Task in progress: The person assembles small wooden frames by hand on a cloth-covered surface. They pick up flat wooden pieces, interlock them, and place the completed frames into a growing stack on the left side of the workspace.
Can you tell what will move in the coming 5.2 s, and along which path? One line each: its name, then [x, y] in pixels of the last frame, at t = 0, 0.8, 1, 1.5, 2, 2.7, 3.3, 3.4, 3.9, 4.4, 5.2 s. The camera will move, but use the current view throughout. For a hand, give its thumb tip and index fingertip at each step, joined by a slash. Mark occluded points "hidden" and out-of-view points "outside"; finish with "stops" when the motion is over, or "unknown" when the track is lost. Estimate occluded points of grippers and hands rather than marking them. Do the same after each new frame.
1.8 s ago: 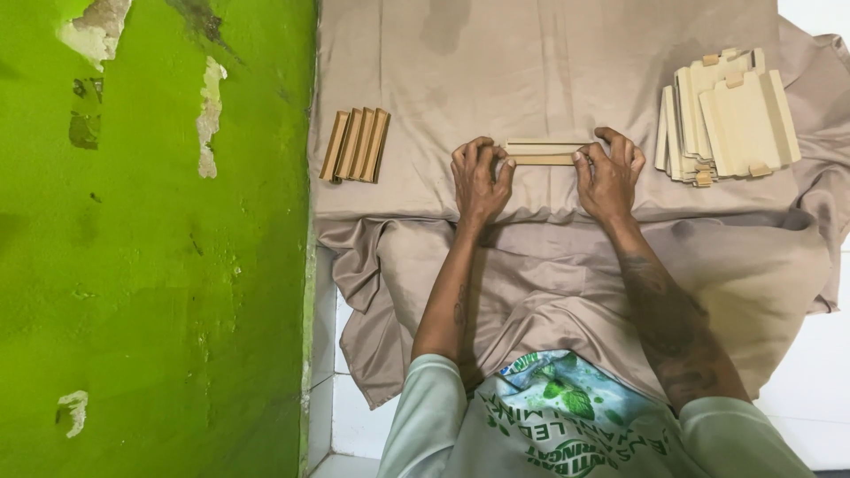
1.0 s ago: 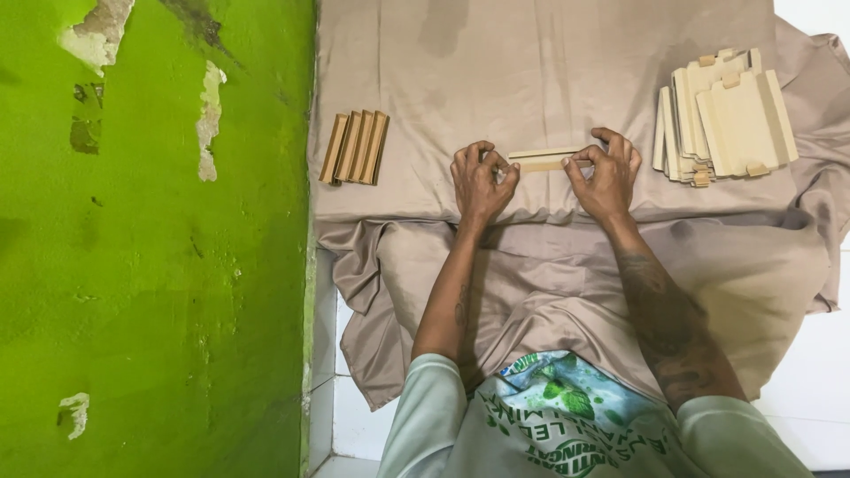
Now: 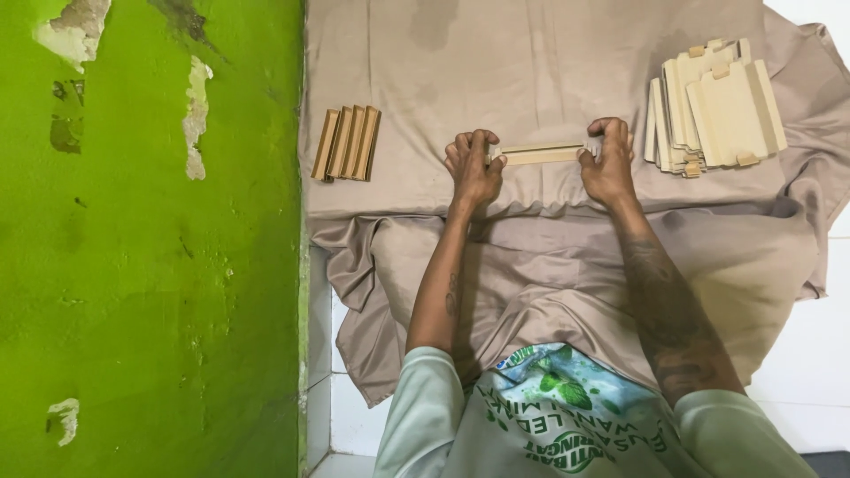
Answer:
folded narrow cardboard frame: [542, 153] [538, 159] [538, 160] stops
left hand: [504, 160]/[493, 143] [514, 172]/[510, 164] [514, 164]/[508, 163] [511, 166]/[501, 168] [519, 168]/[496, 146] [510, 176]/[500, 162] [510, 170]/[499, 173] [510, 171]/[499, 169] [503, 165]/[504, 161] [510, 164]/[503, 168] [501, 159]/[501, 152]
right hand: [582, 154]/[592, 131] [553, 169]/[557, 163] [554, 165]/[563, 162] [557, 164]/[569, 153] [535, 170]/[567, 141] [558, 172]/[566, 156] [554, 166]/[567, 165] [555, 162]/[570, 155] [561, 162]/[558, 159] [553, 163]/[558, 159] [573, 158]/[580, 138]

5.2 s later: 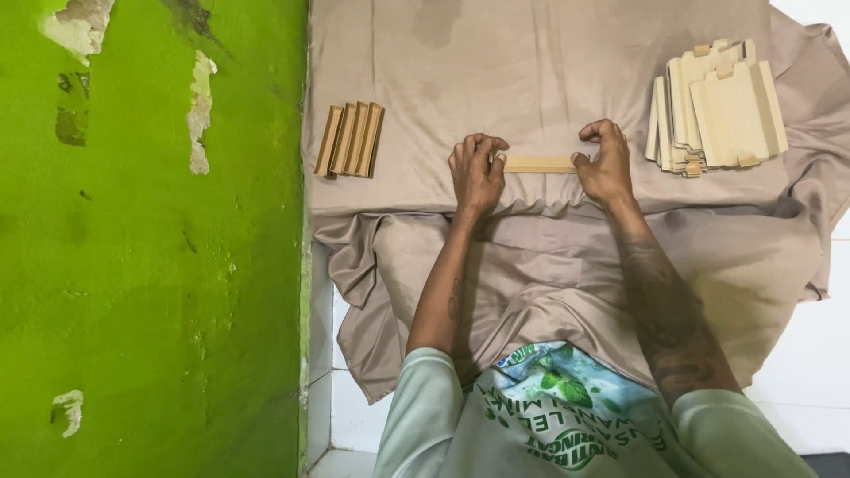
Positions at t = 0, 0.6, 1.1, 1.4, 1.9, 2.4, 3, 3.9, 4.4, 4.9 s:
folded narrow cardboard frame: [539, 165] [535, 163] [538, 160] [541, 154] [537, 154] [538, 156] [533, 160] [531, 148] [526, 149] [516, 155]
left hand: [504, 157]/[504, 150] [507, 160]/[501, 154] [513, 170]/[505, 167] [510, 160]/[505, 156] [517, 165]/[514, 151] [518, 169]/[518, 152] [520, 170]/[520, 157] [523, 171]/[509, 143] [519, 173]/[518, 157] [528, 180]/[490, 135]
right hand: [576, 157]/[584, 136] [564, 165]/[563, 161] [557, 167]/[564, 163] [565, 165]/[573, 143] [572, 157]/[573, 152] [572, 150]/[581, 141] [567, 155]/[577, 132] [542, 178]/[552, 153] [520, 192]/[537, 155] [553, 163]/[546, 159]

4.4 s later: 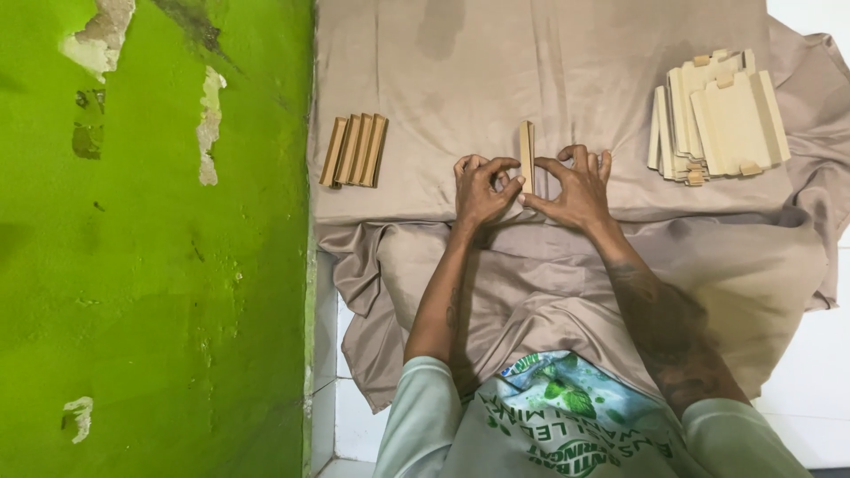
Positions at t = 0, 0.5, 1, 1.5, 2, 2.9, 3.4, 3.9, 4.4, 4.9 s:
left hand: [521, 182]/[519, 166] [529, 188]/[491, 144] [526, 184]/[521, 169] [522, 179]/[517, 165] [521, 173]/[515, 165] [521, 175]/[516, 166] [520, 177]/[515, 166] [524, 173]/[518, 166] [515, 177]/[512, 167] [523, 179]/[522, 167]
right hand: [521, 200]/[539, 164] [554, 172]/[547, 168] [557, 175]/[553, 155] [569, 166]/[570, 148] [558, 167]/[559, 163] [553, 174]/[553, 151] [548, 165]/[557, 136] [554, 165]/[546, 144] [548, 173]/[548, 160] [543, 180]/[545, 162]

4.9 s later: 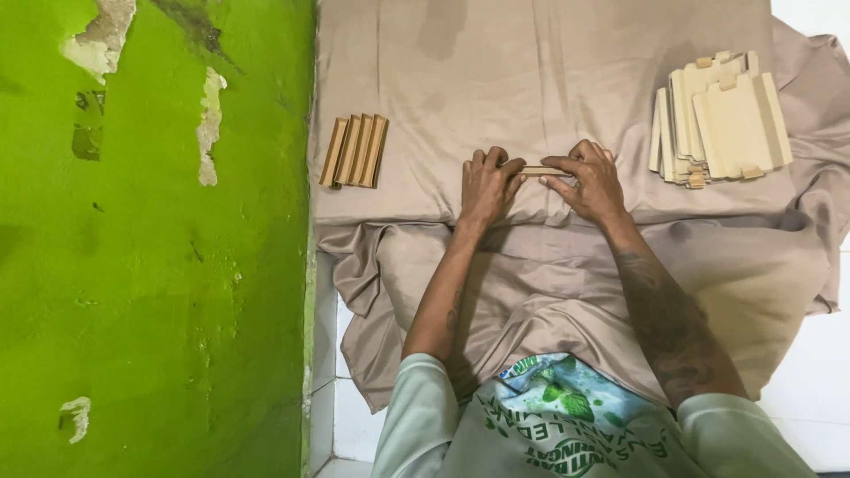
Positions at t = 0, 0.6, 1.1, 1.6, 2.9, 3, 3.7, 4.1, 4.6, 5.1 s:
folded narrow cardboard frame: [539, 170] [522, 173] [383, 132] [352, 144] stops
tabbed cream cardboard piece: [741, 126] [741, 126] [741, 126] [741, 126] [742, 122] [746, 118] [532, 161] [526, 158] [523, 158] [507, 160]
left hand: [524, 179]/[523, 167] [497, 181]/[495, 173] [371, 162]/[365, 155] [369, 167]/[345, 159] [500, 161]/[493, 149] [501, 161]/[494, 150] [517, 188]/[515, 163] [505, 178]/[489, 170] [485, 172]/[489, 166] [473, 165]/[477, 160]
right hand: [544, 181]/[545, 163] [544, 180]/[547, 165] [540, 182]/[549, 161] [541, 182]/[550, 161] [711, 155]/[715, 141] [718, 156]/[723, 138] [548, 181]/[547, 165] [568, 168]/[575, 163] [563, 172]/[575, 162] [562, 172]/[562, 163]

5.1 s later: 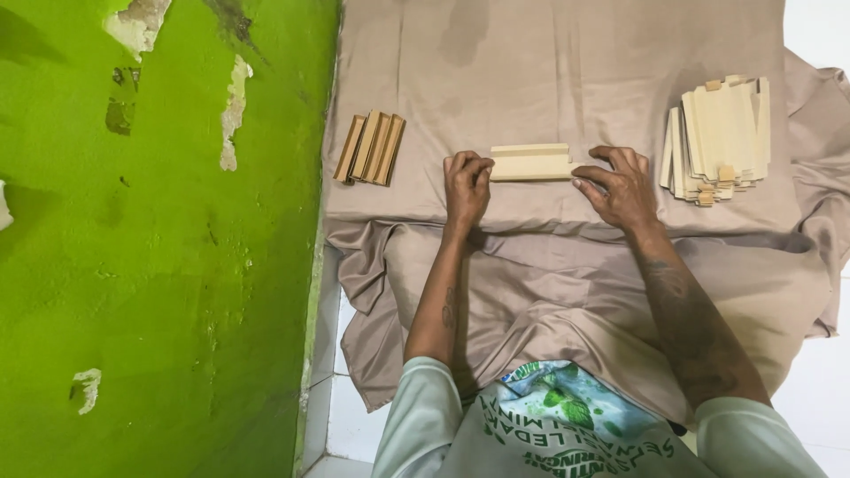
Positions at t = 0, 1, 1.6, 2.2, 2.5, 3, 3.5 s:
left hand: [488, 169]/[492, 165] [505, 179]/[497, 181] [514, 179]/[494, 170] [511, 182]/[511, 171] [513, 187]/[515, 179] [519, 190]/[516, 184] [505, 184]/[490, 157]
right hand: [576, 182]/[577, 173] [567, 174]/[579, 175] [536, 178]/[581, 144] [557, 177]/[554, 166] [558, 183]/[550, 177] [556, 187]/[551, 180] [569, 180]/[581, 160]

